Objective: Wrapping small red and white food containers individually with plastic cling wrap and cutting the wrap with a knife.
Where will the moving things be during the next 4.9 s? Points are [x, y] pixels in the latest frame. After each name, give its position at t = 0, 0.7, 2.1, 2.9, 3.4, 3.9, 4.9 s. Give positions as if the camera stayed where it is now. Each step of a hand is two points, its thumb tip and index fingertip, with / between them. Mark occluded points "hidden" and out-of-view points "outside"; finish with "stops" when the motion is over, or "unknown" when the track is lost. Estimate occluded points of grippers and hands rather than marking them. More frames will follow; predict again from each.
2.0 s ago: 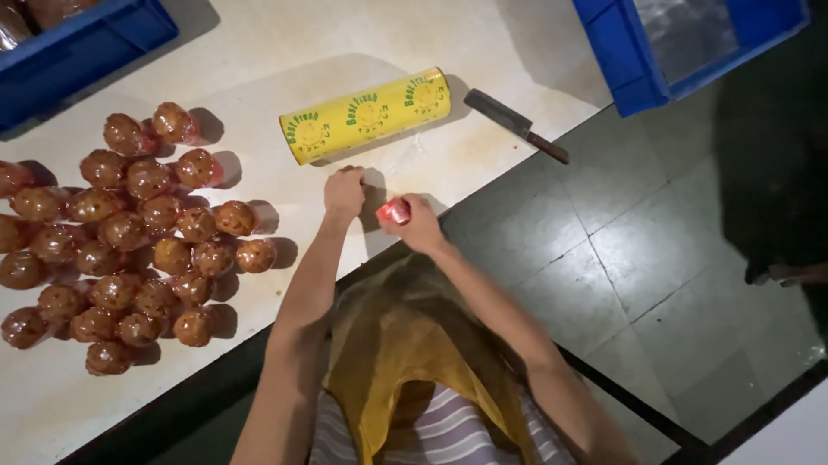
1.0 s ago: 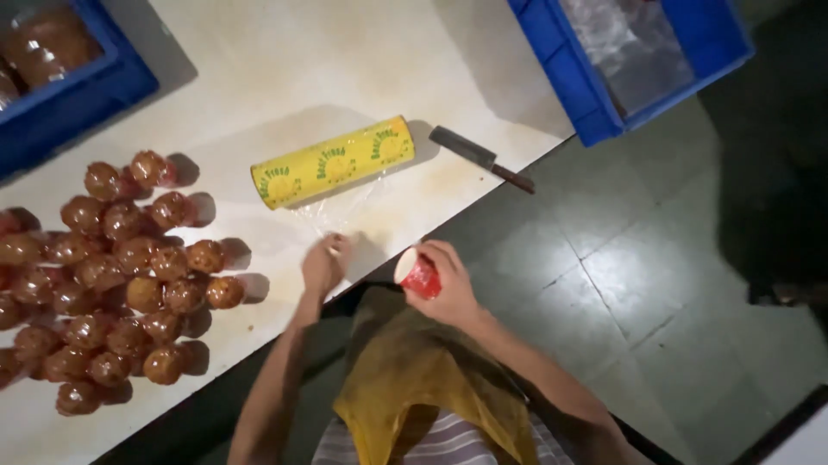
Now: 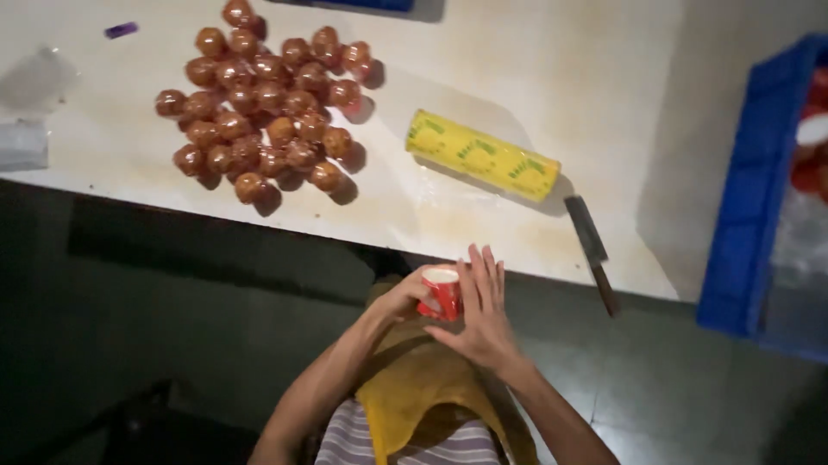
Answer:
yellow cling wrap roll: [483, 155] [483, 155] [483, 155] [487, 46] [482, 36] [481, 86] [470, 150]
muffin in red and white cup: [440, 292] [249, 179] [283, 172] stops
left hand: [434, 302]/[463, 272] [300, 200]/[283, 197] [423, 186]/[426, 192] outside [402, 243]/[402, 245] [405, 266]/[402, 266] unknown
right hand: [428, 329]/[452, 266] [381, 236]/[397, 204] [491, 207]/[485, 209] [620, 26]/[606, 46] [525, 276]/[519, 284] [498, 287]/[495, 291] [788, 123]/[821, 90]

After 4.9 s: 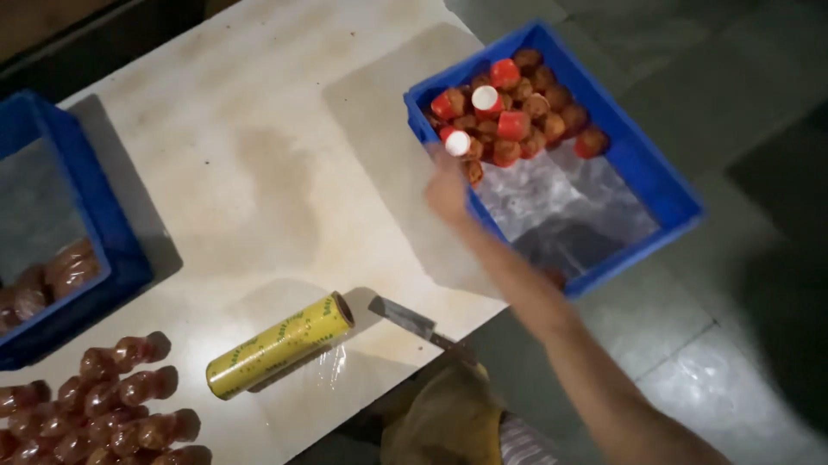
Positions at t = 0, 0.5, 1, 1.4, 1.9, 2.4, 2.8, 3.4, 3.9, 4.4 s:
muffin in red and white cup: [455, 141] [467, 147] [394, 334] outside [276, 439] [289, 440] [301, 426] [285, 439] [281, 429] [281, 439]
right hand: [436, 179]/[429, 152] [469, 151]/[471, 137] [420, 314]/[360, 324] [323, 447]/outside [268, 461]/[273, 420] [286, 458]/[288, 412] [310, 447]/[307, 402] [360, 425]/[363, 413] [340, 425]/[338, 423] [279, 427]/[283, 437]

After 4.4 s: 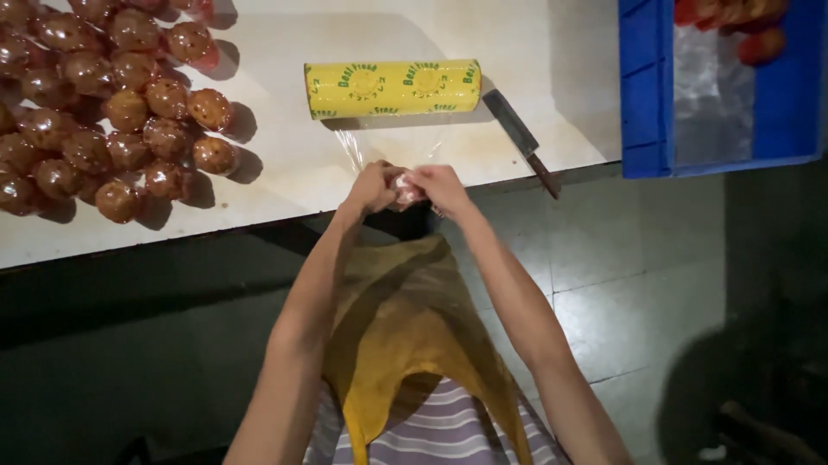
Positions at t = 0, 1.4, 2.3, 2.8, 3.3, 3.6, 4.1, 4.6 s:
knife with wooden handle: [521, 141] [521, 141] [521, 141] [521, 139] [413, 131] [386, 137] [530, 157] [530, 143]
muffin in red and white cup: [405, 189] [393, 186] [402, 193] [393, 173] stops
left hand: [405, 194]/[406, 174] [395, 209]/[384, 175] [395, 211]/[406, 173] [351, 160]/[353, 143] [343, 170]/[331, 129] [347, 174]/[333, 130] [345, 177]/[334, 132] [346, 183]/[342, 138]
right hand: [411, 177]/[409, 188] [401, 193]/[399, 169] [463, 180]/[476, 147] [527, 161]/[526, 140] [416, 134]/[413, 132] [386, 138]/[383, 135] [535, 166]/[528, 160] [531, 169]/[541, 145]

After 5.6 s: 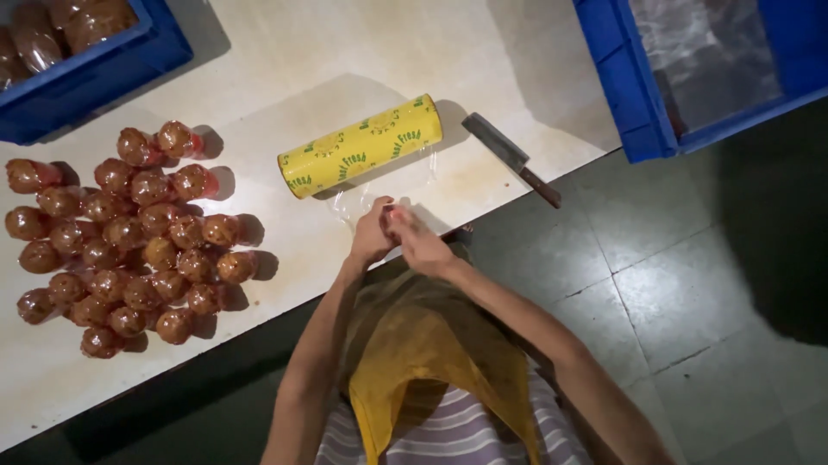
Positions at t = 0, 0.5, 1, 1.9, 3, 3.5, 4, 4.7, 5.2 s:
yellow cling wrap roll: [360, 146] [360, 146] [360, 146] [360, 146] [360, 146] [360, 146] [360, 146] [360, 146] [338, 83]
muffin in red and white cup: [396, 220] [402, 219] [366, 275] [410, 199] [302, 201] [202, 169] hidden hidden hidden
left hand: [406, 232]/[390, 199] [370, 207]/[371, 192] [374, 202]/[349, 198] [427, 194]/[399, 173] [294, 202]/[276, 199] [230, 151]/[190, 137] [337, 180]/[308, 172] [340, 176]/[330, 177] [237, 77]/[253, 87]
right hand: [402, 245]/[392, 228] [398, 220]/[408, 205] [368, 280]/[355, 271] [421, 226]/[416, 184] [299, 233]/[289, 172] [378, 206]/[386, 168] [457, 142]/[471, 120] [429, 154]/[433, 165] [411, 17]/[412, 46]

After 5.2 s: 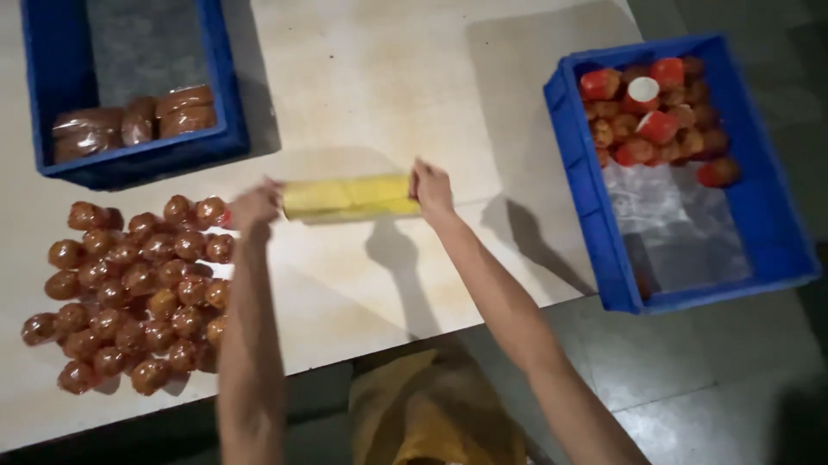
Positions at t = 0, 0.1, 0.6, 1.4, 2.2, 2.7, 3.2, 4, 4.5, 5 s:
yellow cling wrap roll: [349, 196] [343, 164] [342, 144] [367, 243] stops
muffin in red and white cup: [657, 127] [657, 127] [657, 127] [657, 127] [657, 127] [655, 123] [588, 227] [431, 313] [400, 314] [401, 318]
left hand: [270, 181]/[280, 189] [234, 146]/[254, 156] [319, 347]/[330, 349] [351, 371]/[354, 373] unknown
right hand: [416, 160]/[413, 180] [418, 131]/[413, 156] [448, 314]/[452, 331] [437, 339]/[445, 339] [503, 219]/[510, 189] [655, 128]/[681, 91] [634, 212]/[588, 205] [424, 324]/[424, 290] [390, 333]/[389, 295] [391, 336]/[413, 280]

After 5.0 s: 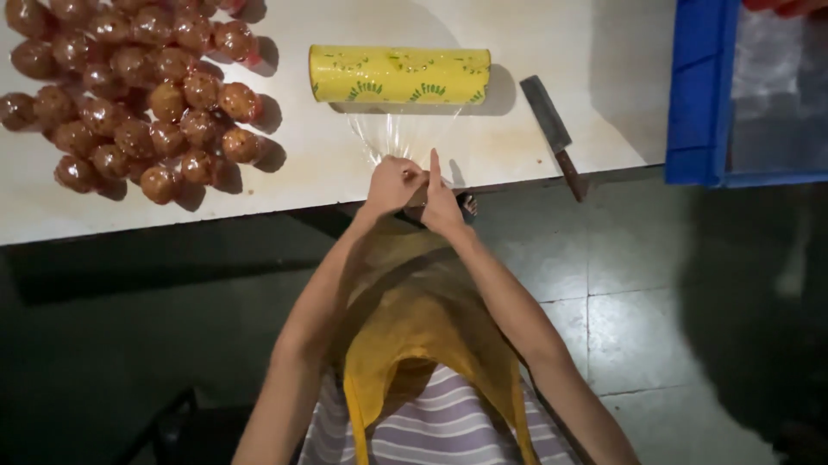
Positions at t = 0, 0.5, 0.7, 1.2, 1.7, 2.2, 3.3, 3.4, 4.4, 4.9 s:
knife with wooden handle: [554, 136] [554, 136] [554, 136] [554, 136] [554, 136] [554, 136] [540, 160] [535, 146] [414, 140] [410, 135]
muffin in red and white cup: [417, 191] [407, 190] [411, 185] [414, 191] [410, 197] [401, 196] [395, 192] [390, 181] [410, 171] [410, 171]
left hand: [422, 172]/[417, 171] [405, 191]/[417, 174] [408, 186]/[416, 170] [414, 190]/[416, 175] [410, 228]/[399, 170] [401, 217]/[398, 184] [393, 208]/[401, 185] [401, 206]/[390, 158] [382, 167]/[367, 127] [378, 167]/[364, 123]
right hand: [404, 208]/[439, 149] [453, 221]/[466, 195] [449, 210]/[449, 193] [422, 179]/[420, 188] [407, 163]/[412, 176] [393, 216]/[395, 180] [535, 199]/[546, 157] [532, 181]/[532, 182] [422, 140]/[417, 137] [415, 138]/[407, 134]

